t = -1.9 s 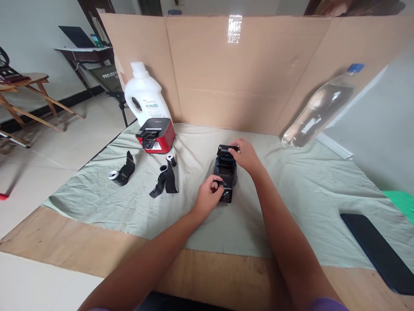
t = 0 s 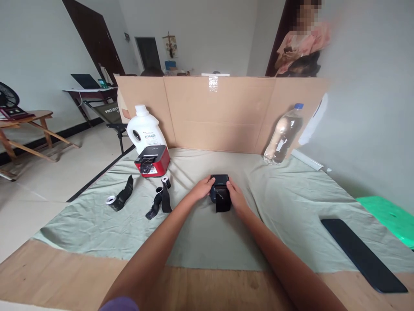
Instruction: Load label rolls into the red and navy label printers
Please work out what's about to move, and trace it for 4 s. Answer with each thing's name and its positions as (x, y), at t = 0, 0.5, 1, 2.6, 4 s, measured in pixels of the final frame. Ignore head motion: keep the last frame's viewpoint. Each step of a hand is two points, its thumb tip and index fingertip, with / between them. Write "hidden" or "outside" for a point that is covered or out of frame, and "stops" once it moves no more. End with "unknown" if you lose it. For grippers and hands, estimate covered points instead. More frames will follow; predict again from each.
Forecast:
navy label printer: (220, 190) (280, 174) (285, 177) (279, 176) (279, 176)
red label printer: (153, 161) (153, 161) (153, 161) (219, 180) (219, 186)
left hand: (218, 178)/(217, 178) (275, 166)/(272, 166) (276, 168)/(267, 166) (205, 185)/(207, 177) (205, 195)/(206, 189)
right hand: (228, 182)/(226, 177) (293, 164)/(283, 164) (301, 168)/(292, 168) unknown

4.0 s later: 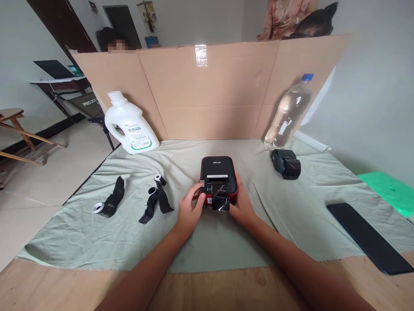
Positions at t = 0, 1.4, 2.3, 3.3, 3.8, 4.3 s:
black label roll: hidden (217, 180) (219, 180) (194, 163) (152, 183) (99, 212)

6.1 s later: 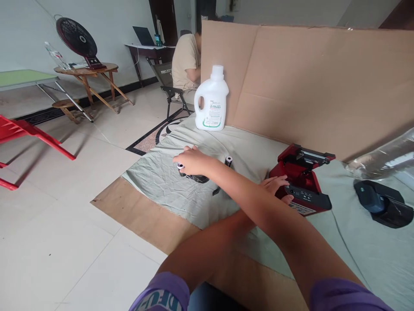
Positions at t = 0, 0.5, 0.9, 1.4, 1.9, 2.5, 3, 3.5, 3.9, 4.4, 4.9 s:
red label printer: (302, 182) (314, 181) (323, 192) (335, 193) (330, 190) (338, 194) (341, 195) (339, 194) (344, 197) (334, 194) (325, 191)
black label roll: (182, 168) (230, 142) (320, 172) (335, 174) (293, 183) (291, 182) (294, 185) (310, 189) (312, 191) hidden hidden
left hand: (293, 198)/(292, 185) (289, 197)/(291, 186) (287, 195)/(288, 186) (296, 205)/(293, 181) (294, 204)/(304, 199) (305, 203)/(310, 199) (309, 201)/(314, 197) (304, 199)/(314, 197) (305, 203)/(318, 202) (299, 208)/(312, 208) (287, 193)/(288, 177)
right hand: (186, 168)/(179, 167) (238, 138)/(235, 135) (334, 171)/(328, 172) (357, 172)/(349, 182) (306, 178)/(300, 176) (302, 179)/(294, 176) (304, 181)/(299, 182) (336, 162)/(328, 156) (341, 163)/(332, 166) (324, 188)/(322, 172) (321, 191)/(319, 172)

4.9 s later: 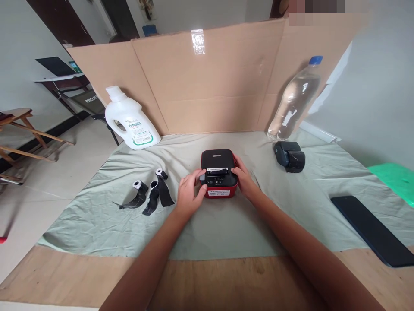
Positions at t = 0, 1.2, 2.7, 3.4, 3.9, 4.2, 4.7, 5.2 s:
navy label printer: (289, 156) (289, 156) (289, 156) (289, 156) (289, 156) (289, 156) (268, 160) (220, 182)
red label printer: (219, 174) (220, 176) (142, 145) (138, 154) stops
right hand: (232, 170)/(229, 153) (233, 170)/(230, 159) (148, 159)/(151, 137) (143, 160)/(146, 152) (270, 175)/(273, 176) (297, 156)/(310, 153) (258, 158)/(271, 151) (206, 182)/(220, 167)

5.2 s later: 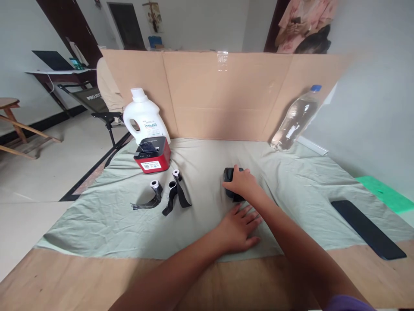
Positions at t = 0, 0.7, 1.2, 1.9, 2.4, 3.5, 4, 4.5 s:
left hand: (261, 240)/(264, 220) (239, 203)/(244, 201) (222, 187)/(226, 178) (220, 186)/(223, 178) (221, 184)/(224, 178) (228, 178)/(230, 168) (225, 160)/(225, 159) (235, 179)/(235, 177)
right hand: (222, 183)/(234, 170) (242, 165)/(234, 168) (245, 165)/(234, 166) (246, 164)/(241, 158) (245, 164)/(240, 158) (247, 164)/(241, 158) stops

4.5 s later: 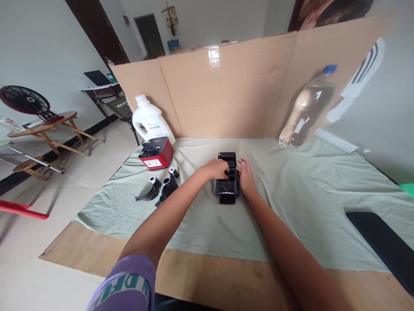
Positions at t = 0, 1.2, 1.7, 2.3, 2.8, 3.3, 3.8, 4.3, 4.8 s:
black label roll: (227, 176) (222, 172) (128, 181) (132, 185) (138, 188) stops
black label roll: (165, 187) (165, 187) (165, 187) (165, 187) (165, 187) (165, 187) (164, 187) (203, 170) (215, 169)
left hand: (228, 179)/(229, 177) (221, 171)/(220, 173) (123, 178)/(125, 182) (138, 186)/(132, 191) (137, 181)/(122, 176) (160, 181)/(159, 175) (167, 185)/(169, 177) (199, 169)/(196, 160) (215, 170)/(212, 163)
right hand: (243, 163)/(240, 157) (232, 170)/(228, 164) (232, 170)/(229, 164) (231, 170)/(229, 164) (231, 170)/(229, 164) (231, 170)/(229, 164) (231, 170)/(229, 165) (226, 162)/(221, 156) (230, 175)/(227, 168)

